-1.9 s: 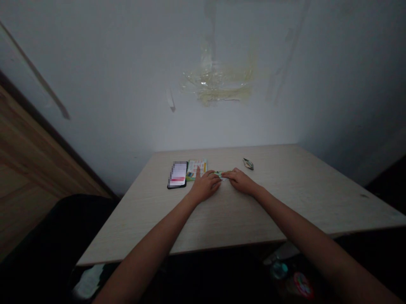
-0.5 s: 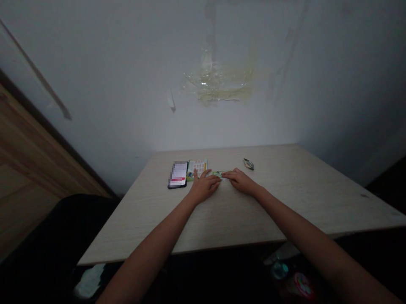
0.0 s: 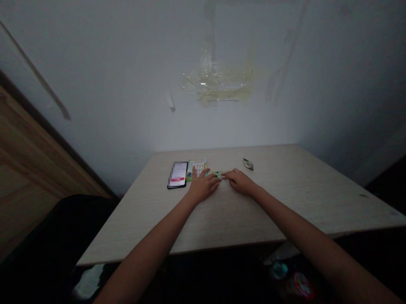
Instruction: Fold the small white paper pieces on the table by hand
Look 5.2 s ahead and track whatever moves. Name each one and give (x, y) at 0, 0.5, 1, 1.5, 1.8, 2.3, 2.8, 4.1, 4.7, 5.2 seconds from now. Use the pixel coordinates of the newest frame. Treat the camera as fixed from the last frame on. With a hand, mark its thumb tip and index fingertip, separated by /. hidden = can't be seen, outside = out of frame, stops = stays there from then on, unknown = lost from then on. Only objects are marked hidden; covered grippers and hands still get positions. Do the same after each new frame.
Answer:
left hand: (219, 184)/(223, 181) (214, 181)/(217, 178) (213, 180)/(214, 177) (214, 179)/(217, 177) (215, 180)/(217, 178) (217, 184)/(219, 179) (220, 188)/(223, 181) (215, 181)/(217, 178) (212, 179)/(214, 175) (216, 181)/(218, 178)

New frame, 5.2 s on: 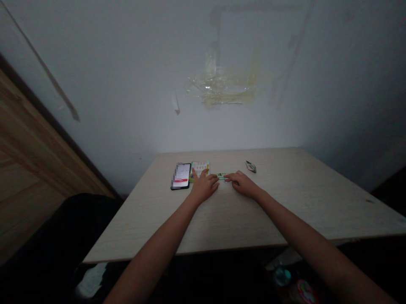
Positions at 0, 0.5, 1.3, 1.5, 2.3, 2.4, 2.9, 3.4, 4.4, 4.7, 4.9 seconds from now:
left hand: (218, 184)/(220, 181) (219, 183)/(220, 181) (219, 184)/(221, 180) (220, 186)/(222, 181) (223, 190)/(226, 184) (223, 190)/(226, 184) (221, 185)/(222, 182) stops

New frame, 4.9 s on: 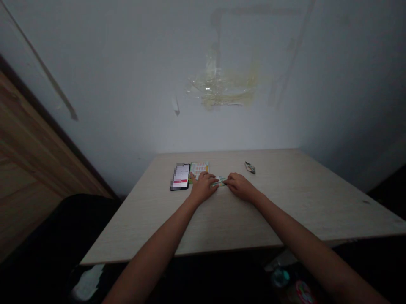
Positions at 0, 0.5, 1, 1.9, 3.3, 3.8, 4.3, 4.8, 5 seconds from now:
right hand: (228, 185)/(222, 183) (226, 186)/(222, 184) (224, 184)/(222, 184) (223, 180)/(223, 180) (228, 178)/(228, 176) (229, 180)/(227, 178) (227, 181)/(226, 180) (227, 177)/(225, 175) (227, 178)/(224, 175)

